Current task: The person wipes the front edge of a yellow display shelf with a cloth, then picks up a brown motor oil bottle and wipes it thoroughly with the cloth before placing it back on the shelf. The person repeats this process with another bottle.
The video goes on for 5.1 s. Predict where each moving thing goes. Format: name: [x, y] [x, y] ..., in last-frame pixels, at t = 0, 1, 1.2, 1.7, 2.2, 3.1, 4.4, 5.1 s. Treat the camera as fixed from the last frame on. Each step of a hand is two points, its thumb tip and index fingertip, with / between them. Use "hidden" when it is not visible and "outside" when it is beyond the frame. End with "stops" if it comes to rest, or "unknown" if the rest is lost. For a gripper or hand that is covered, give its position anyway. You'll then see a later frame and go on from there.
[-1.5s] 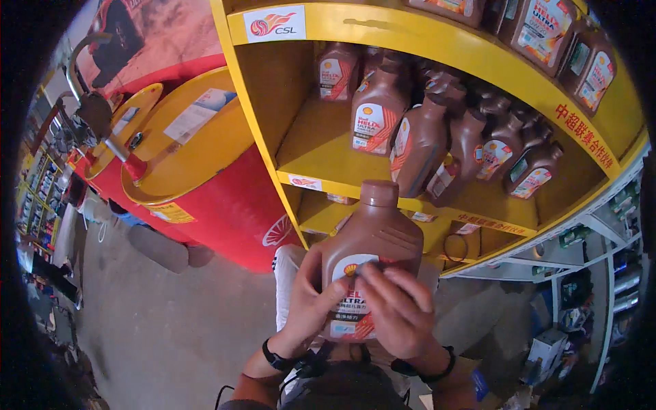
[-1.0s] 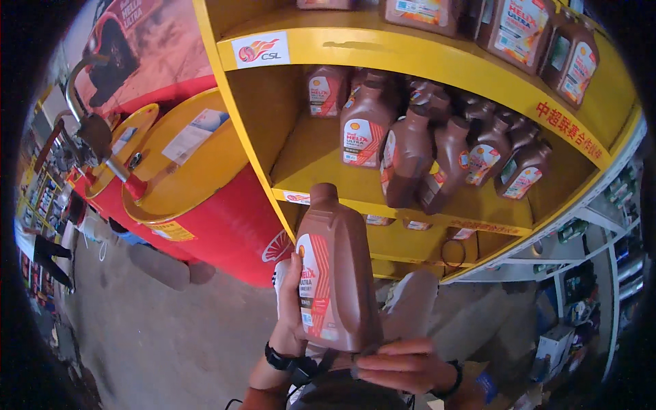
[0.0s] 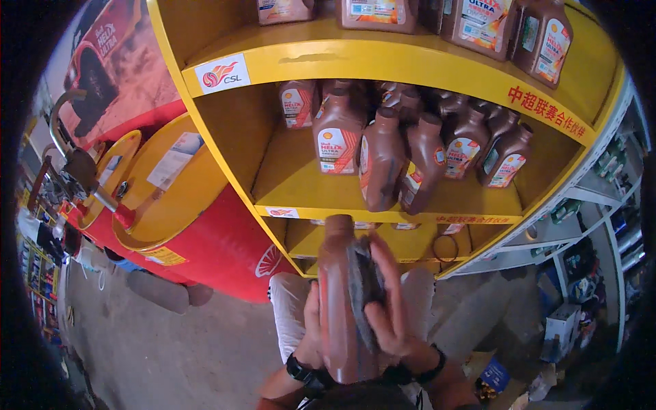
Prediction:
brown motor oil bottle: [344, 302] [326, 267] [330, 269] [334, 272] [338, 275] [364, 320] [343, 285] [345, 297]
gray cloth: [364, 287] [375, 307] [383, 287] [333, 336] [397, 292] [407, 314] [351, 351] [394, 291]
left hand: [314, 279]/[347, 268] [290, 260]/[328, 248] [291, 259]/[328, 248] [291, 264]/[328, 256] [335, 298]/[313, 265] [365, 351]/[347, 301] [336, 335]/[342, 259] [341, 351]/[344, 268]
right hand: [361, 307]/[365, 257] [358, 320]/[377, 292] [371, 300]/[381, 273] [344, 364]/[322, 353] [402, 287]/[409, 270] [381, 343]/[393, 301] [341, 346]/[341, 330] [386, 282]/[395, 271]

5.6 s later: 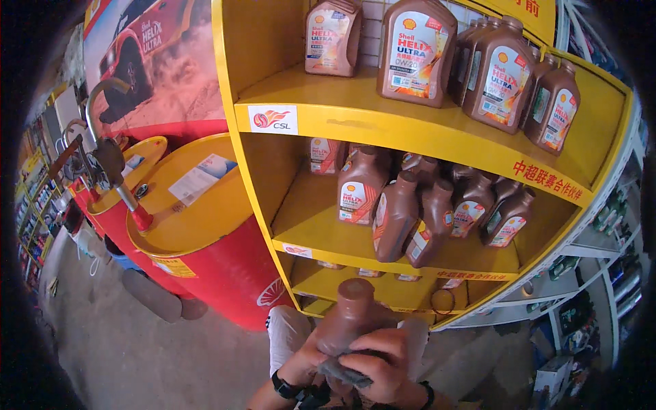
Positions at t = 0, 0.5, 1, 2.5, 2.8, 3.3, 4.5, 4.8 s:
brown motor oil bottle: [354, 326] [340, 328] [324, 315] [369, 218] stops
brown motor oil bottle: [325, 155] [325, 155] [325, 155] [325, 155] [322, 160] [315, 171] [368, 355] [361, 353]
gray cloth: [344, 371] [356, 328] [331, 375] hidden hidden hidden [393, 364] [409, 372]
left hand: [331, 362]/[355, 304] [322, 335]/[345, 298] [276, 326]/[309, 283] [312, 174]/[297, 164] [317, 174]/[304, 162] [319, 191]/[289, 176] [368, 388]/[354, 343] [359, 384]/[344, 335]
right hand: [348, 361]/[351, 349] [356, 326]/[347, 311] [338, 375]/[331, 355] [392, 324]/[382, 316] [397, 315]/[387, 309] [401, 324]/[393, 317] [380, 374]/[389, 364] [398, 375]/[406, 366]

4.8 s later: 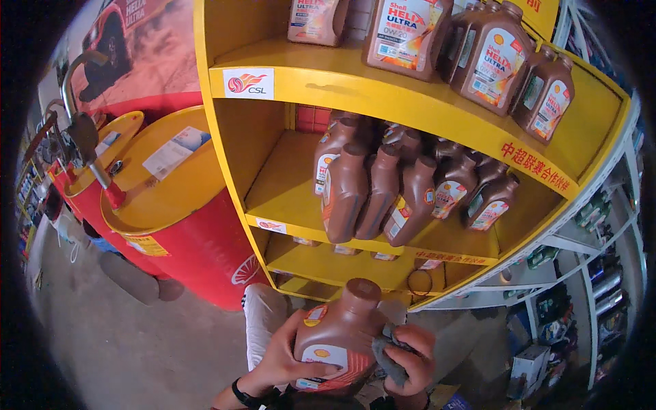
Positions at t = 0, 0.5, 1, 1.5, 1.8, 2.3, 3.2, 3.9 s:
brown motor oil bottle: [338, 338] [345, 345] [334, 347] [336, 347] [345, 351] [345, 335] [353, 316] [331, 287]
gray cloth: [388, 357] [393, 359] [389, 327] [381, 354] [382, 340] [366, 305] [384, 290] [332, 335]
left hand: [336, 369]/[320, 317] [333, 381]/[323, 327] [309, 378]/[310, 312] [301, 366]/[322, 329] [309, 366]/[328, 323] [302, 339]/[324, 314] [305, 316]/[323, 302] [308, 291]/[308, 272]
right hand: [377, 360]/[385, 351] [387, 356]/[392, 346] [388, 332]/[370, 308] [383, 369]/[372, 352] [396, 352]/[369, 335] [384, 325]/[356, 297] [392, 320]/[377, 271] [327, 354]/[325, 339]

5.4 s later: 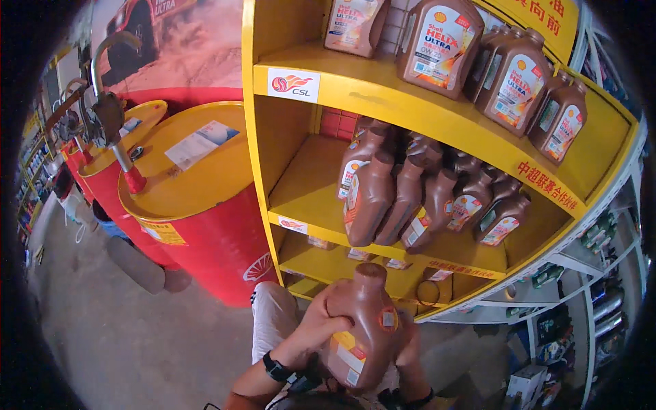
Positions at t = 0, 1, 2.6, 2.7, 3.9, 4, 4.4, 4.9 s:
brown motor oil bottle: [362, 330] [352, 311] [327, 289] [328, 288] [242, 300] [239, 291] [235, 287] [230, 282]
gray cloth: hidden [383, 304] [328, 342] [326, 345] [306, 191] [307, 182] hidden hidden
left hand: [350, 321]/[358, 290] [316, 273]/[337, 269] [286, 273]/[323, 281] [283, 271]/[322, 278] [202, 281]/[222, 274] [202, 280]/[222, 271] [211, 269]/[228, 268] [210, 271]/[222, 265]
right hand: [404, 319]/[391, 316] [383, 311]/[378, 281] [324, 363]/[317, 347] [320, 370]/[313, 354] [297, 176]/[312, 166] [299, 166]/[312, 157] [306, 161]/[315, 153] [302, 162]/[305, 156]

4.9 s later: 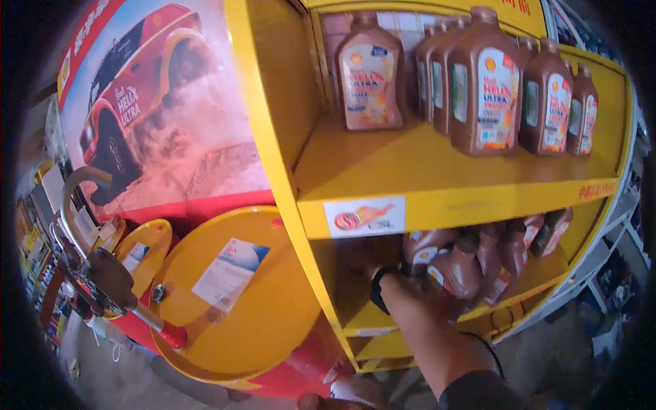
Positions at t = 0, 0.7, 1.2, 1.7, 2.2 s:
brown motor oil bottle: [328, 404] [363, 389] [363, 282] [373, 271] [360, 254]
gray cloth: hidden [378, 308] [475, 336] [445, 328] [452, 327]
left hand: [306, 405]/[308, 388] [349, 397]/[304, 376] [380, 274]/[347, 290] [400, 300]/[346, 266] [391, 279]/[338, 271]
right hand: [346, 251]/[347, 243] [383, 329]/[378, 311] [469, 334]/[479, 312] [439, 323]/[479, 284] [444, 320]/[479, 282]

